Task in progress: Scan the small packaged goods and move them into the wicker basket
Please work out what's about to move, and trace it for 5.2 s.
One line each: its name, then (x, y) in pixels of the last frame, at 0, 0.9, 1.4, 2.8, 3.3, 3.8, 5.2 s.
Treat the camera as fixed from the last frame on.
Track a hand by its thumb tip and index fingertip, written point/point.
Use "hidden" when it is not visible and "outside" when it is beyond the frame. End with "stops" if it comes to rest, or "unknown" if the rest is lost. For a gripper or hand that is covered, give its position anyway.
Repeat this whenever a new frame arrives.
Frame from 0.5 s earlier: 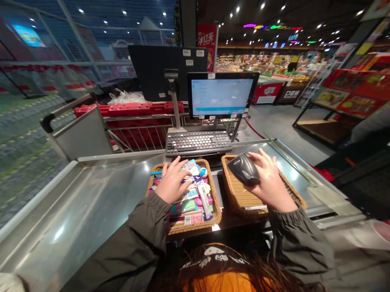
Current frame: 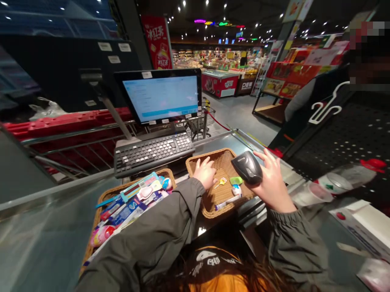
black barcode scanner: (247, 167) (256, 159) (258, 159) (165, 209) (157, 214) (160, 210) (275, 176)
small yellow packaged item: (222, 182) (224, 179) (230, 155) (135, 182) (130, 183) (125, 193) (150, 202)
left hand: (217, 181)/(215, 176) (221, 178)/(222, 179) (224, 156)/(225, 158) (113, 188)/(117, 191) (107, 189)/(111, 192) (104, 198)/(107, 202) (233, 184)/(239, 182)
right hand: (247, 178)/(246, 166) (256, 166)/(255, 156) (256, 168)/(257, 157) (170, 222)/(161, 202) (163, 227)/(153, 208) (163, 225)/(158, 206) (273, 187)/(273, 172)

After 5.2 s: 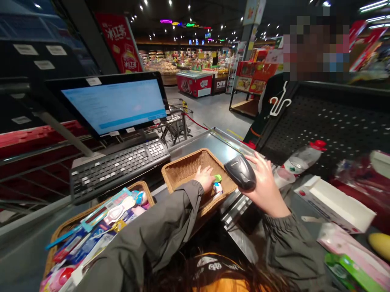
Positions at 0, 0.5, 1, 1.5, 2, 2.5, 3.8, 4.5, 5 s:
black barcode scanner: (241, 172) (238, 163) (237, 161) (217, 170) (196, 188) (177, 198) (174, 194) (234, 162) (233, 157)
lime green packaged item: (218, 178) (219, 179) (211, 163) (184, 157) (162, 176) (138, 186) (148, 257) stops
left hand: (211, 184)/(216, 181) (223, 180)/(219, 169) (207, 157)/(203, 158) (172, 168)/(180, 165) (135, 194)/(151, 201) (103, 211)/(126, 214) (126, 259)/(130, 237) (213, 181)/(210, 180) (216, 180)/(212, 179)
right hand: (240, 183)/(239, 169) (238, 171)/(237, 160) (237, 170)/(235, 158) (217, 178)/(214, 164) (201, 197)/(188, 179) (185, 205)/(170, 192) (181, 205)/(170, 191) (233, 171)/(231, 158) (233, 166)/(231, 155)

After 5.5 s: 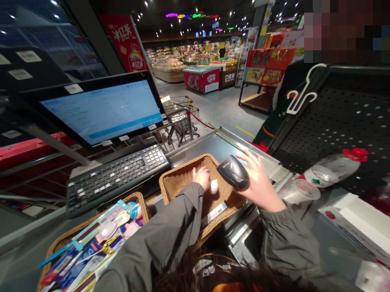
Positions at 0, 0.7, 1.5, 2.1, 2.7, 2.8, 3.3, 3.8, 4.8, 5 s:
black barcode scanner: (233, 172) (206, 189) (160, 225) (128, 254) (126, 260) (138, 249) (202, 210) (226, 187) (232, 179) (218, 187)
blue and white egg-shaped package: (206, 188) (169, 163) (110, 199) (58, 271) (94, 275) hidden hidden hidden hidden hidden
long white and purple packet: (216, 212) (216, 212) (216, 212) (216, 212) (216, 212) (216, 212) (216, 212) (216, 202) (203, 157) (190, 152)
right hand: (234, 183)/(231, 170) (211, 199)/(203, 184) (169, 234)/(156, 217) (137, 267)/(121, 249) (134, 275)/(119, 253) (146, 265)/(133, 245) (203, 226)/(198, 205) (228, 198)/(223, 182) (232, 190)/(229, 175) (220, 196)/(215, 181)

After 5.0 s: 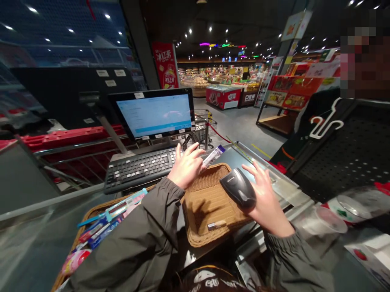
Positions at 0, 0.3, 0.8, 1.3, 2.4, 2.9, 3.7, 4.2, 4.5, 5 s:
black barcode scanner: (238, 188) (227, 193) (201, 204) (179, 205) (156, 221) (176, 212) (247, 192) (252, 185) (253, 183) (248, 183)
long white and purple packet: (213, 156) (198, 159) (173, 161) (158, 169) (150, 240) stops
slim tan stick package: (217, 225) (217, 225) (217, 225) (217, 225) (217, 225) (217, 225) (217, 225) (223, 226) (224, 220) (221, 176)
left hand: (204, 165)/(201, 170) (188, 170)/(185, 174) (161, 172)/(163, 175) (144, 176)/(148, 179) (111, 235)/(111, 239) (131, 241)/(132, 228) (214, 232)/(213, 225) (216, 237)/(215, 227) (219, 219)/(219, 214) (215, 176)/(217, 174)
right hand: (239, 196)/(236, 182) (229, 202)/(224, 187) (207, 214)/(199, 197) (186, 215)/(177, 198) (161, 234)/(153, 216) (181, 225)/(174, 208) (246, 202)/(246, 189) (249, 195)/(250, 180) (250, 193)/(251, 179) (248, 192)/(246, 179)

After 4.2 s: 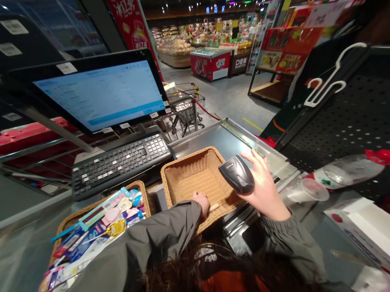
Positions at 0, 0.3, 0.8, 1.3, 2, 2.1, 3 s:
black barcode scanner: (237, 174) (238, 173) (232, 175) (193, 202) (117, 256) (109, 261) (94, 280)
slim tan stick package: (213, 208) (214, 203) (204, 165) (171, 159) (119, 187) (114, 189) (107, 229)
left hand: (206, 220)/(206, 211) (208, 204)/(208, 199) (196, 168)/(199, 165) (149, 171)/(153, 165) (79, 211)/(82, 204) (73, 215)/(75, 207) (83, 245)/(84, 239)
right hand: (234, 186)/(235, 170) (235, 184)/(236, 169) (231, 185)/(230, 170) (201, 206)/(189, 188) (136, 255)/(110, 241) (129, 260)/(102, 247) (112, 280)/(91, 260)

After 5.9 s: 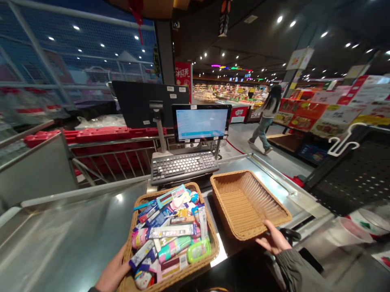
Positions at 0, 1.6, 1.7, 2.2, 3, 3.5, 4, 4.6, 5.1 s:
black barcode scanner: (291, 236) (291, 236) (291, 236) (291, 236) (291, 236) (290, 235) (291, 234) (284, 210) (228, 216)
wicker basket full of packaged goods: (169, 237) (248, 198) (250, 198) (260, 197) stops
brown wicker basket: (249, 202) (342, 156) (328, 156) (217, 190) (187, 228) (190, 226) stops
left hand: (140, 251)/(141, 235) (243, 208)/(232, 193) (245, 203)/(235, 192) (194, 262)/(173, 222) (153, 256)/(152, 237) (189, 241)/(185, 215) (244, 248)/(250, 226) (280, 259)/(268, 218) (250, 257)/(248, 244)
right hand: (260, 221)/(259, 223) (341, 209)/(333, 201) (333, 208)/(325, 199) (249, 234)/(238, 219) (221, 248)/(215, 252) (286, 240)/(290, 245) (283, 234)/(290, 240) (279, 226)/(278, 214) (267, 202)/(269, 202)

